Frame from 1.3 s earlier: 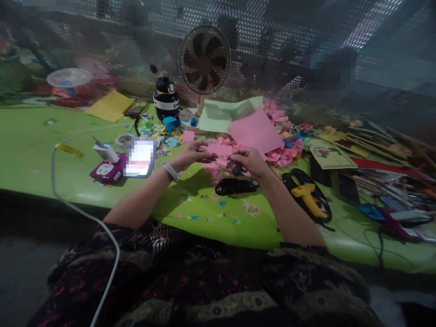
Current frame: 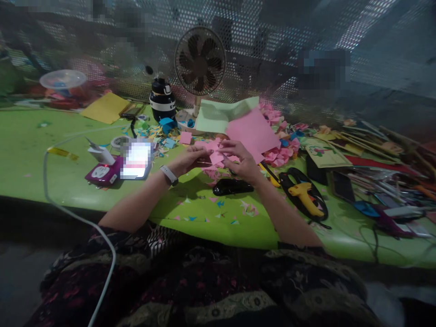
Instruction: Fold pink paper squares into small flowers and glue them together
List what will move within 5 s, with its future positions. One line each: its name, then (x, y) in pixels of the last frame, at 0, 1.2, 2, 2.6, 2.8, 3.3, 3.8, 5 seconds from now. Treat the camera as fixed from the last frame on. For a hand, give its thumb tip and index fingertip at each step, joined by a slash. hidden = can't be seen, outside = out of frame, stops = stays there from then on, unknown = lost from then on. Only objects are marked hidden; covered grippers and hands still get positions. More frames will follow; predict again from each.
left hand: (212, 151)/(208, 155) (221, 162)/(220, 164) (220, 160)/(218, 164) (220, 164)/(217, 165) (219, 164)/(216, 165) (219, 164)/(212, 166) (217, 166)/(213, 169) (214, 154)/(214, 157)
right hand: (223, 160)/(218, 152) (219, 154)/(223, 155) (220, 152)/(226, 152) (218, 154)/(220, 158) (219, 154)/(221, 158) (217, 156)/(227, 165) (217, 157)/(224, 164) (226, 150)/(226, 157)

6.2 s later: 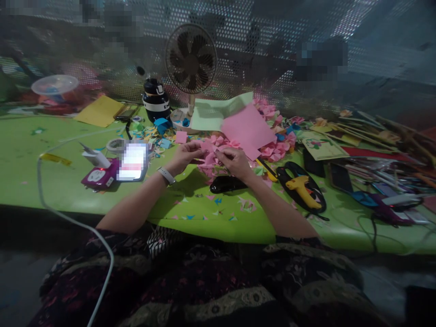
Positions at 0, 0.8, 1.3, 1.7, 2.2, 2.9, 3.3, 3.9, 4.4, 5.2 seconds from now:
small pink paper piece: (209, 157) (203, 144) (202, 141) (200, 141) (198, 141) (199, 141) (199, 140) (199, 141) (200, 144) (200, 146)
left hand: (207, 152)/(204, 151) (205, 148)/(198, 149) (202, 149)/(200, 147) (200, 148)/(197, 147) (199, 147)/(195, 147) (200, 148)/(195, 147) (200, 147)/(196, 146) (199, 147)/(195, 147) (199, 149)/(197, 149) (198, 148)/(199, 145)
right hand: (214, 153)/(219, 163) (225, 153)/(222, 153) (222, 160)/(219, 160) (222, 162)/(219, 161) (226, 159)/(222, 159) (229, 166)/(228, 166) (231, 165)/(229, 165) (228, 160)/(226, 162) (210, 167)/(209, 165) (225, 156)/(220, 154)

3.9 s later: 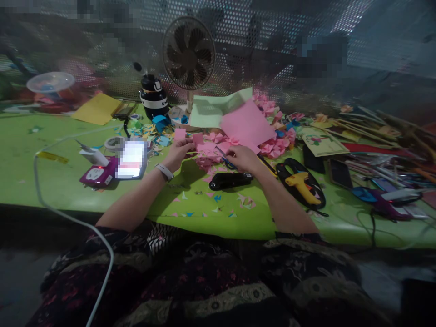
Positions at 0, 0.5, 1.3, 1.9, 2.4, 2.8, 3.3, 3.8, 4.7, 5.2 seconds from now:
small pink paper piece: (198, 138) (199, 141) (199, 143) (201, 143) (200, 142) (200, 141) (201, 140) (208, 144) (210, 148) (198, 134)
dark-handled scissors: (225, 158) (225, 158) (225, 158) (226, 158) (226, 157) (227, 158) (233, 153) (228, 133) (222, 137) (217, 146)
left hand: (198, 144)/(194, 144) (198, 146)/(196, 146) (197, 145)/(198, 142) (200, 145)/(200, 140) (201, 142)/(198, 144) (200, 142)/(197, 144) (203, 144)/(200, 142) (210, 150)/(206, 148) (217, 152)/(211, 158) (203, 134)/(199, 142)
right hand: (228, 157)/(225, 159) (209, 164)/(209, 162) (224, 152)/(219, 151) (232, 165)/(232, 165) (232, 163)/(235, 162) (234, 166)/(239, 170) (237, 161)/(241, 159) (219, 145)/(227, 140) (217, 147)/(226, 134) (209, 154)/(220, 146)

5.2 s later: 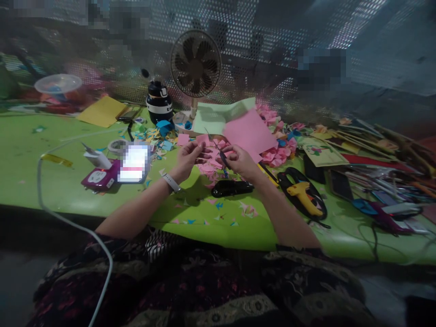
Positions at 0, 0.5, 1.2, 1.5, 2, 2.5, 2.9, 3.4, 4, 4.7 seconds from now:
small pink paper piece: (202, 141) (200, 139) (201, 141) (201, 141) (201, 141) (203, 142) (204, 142) (205, 144) (206, 147) (208, 149)

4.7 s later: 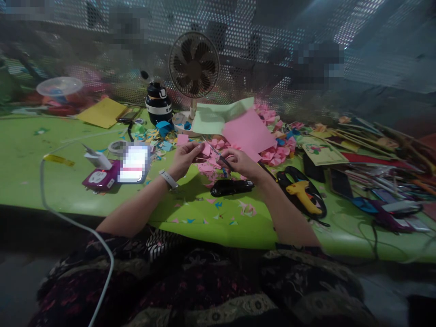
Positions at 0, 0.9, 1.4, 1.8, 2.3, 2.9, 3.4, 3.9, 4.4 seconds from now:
small pink paper piece: (206, 149) (205, 149) (202, 145) (202, 147) (203, 148) (205, 149) (202, 150) (196, 149) (196, 150)
dark-handled scissors: (220, 156) (221, 157) (231, 156) (232, 158) (231, 162) hidden hidden hidden hidden
left hand: (206, 144)/(203, 149) (206, 144)/(201, 150) (198, 140)/(198, 146) (198, 141)/(199, 148) (199, 149)/(200, 148) (209, 155)/(207, 143) (209, 152)/(206, 154) (203, 147)/(199, 150) (203, 150)/(199, 151)
right hand: (214, 164)/(222, 160) (215, 164)/(224, 160) (228, 160)/(232, 157) (232, 163)/(234, 158) (232, 165)/(236, 161) (216, 157)/(217, 159) (214, 161)/(217, 161) (213, 171)/(212, 168) (212, 170)/(211, 170)

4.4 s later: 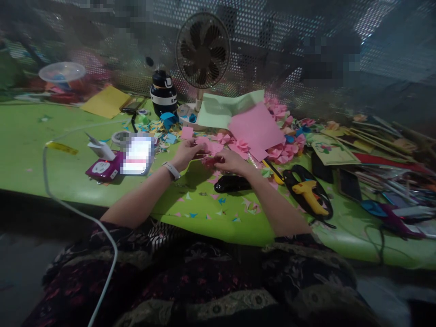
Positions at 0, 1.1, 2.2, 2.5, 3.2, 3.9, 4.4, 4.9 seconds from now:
small pink paper piece: (202, 144) (214, 145) (215, 147) stops
left hand: (208, 144)/(204, 145) (214, 153)/(217, 144) (214, 145)/(212, 148) (214, 146)/(211, 150) (215, 146)/(211, 150) (215, 149)/(212, 153) stops
right hand: (216, 165)/(216, 165) (217, 151)/(223, 156) stops

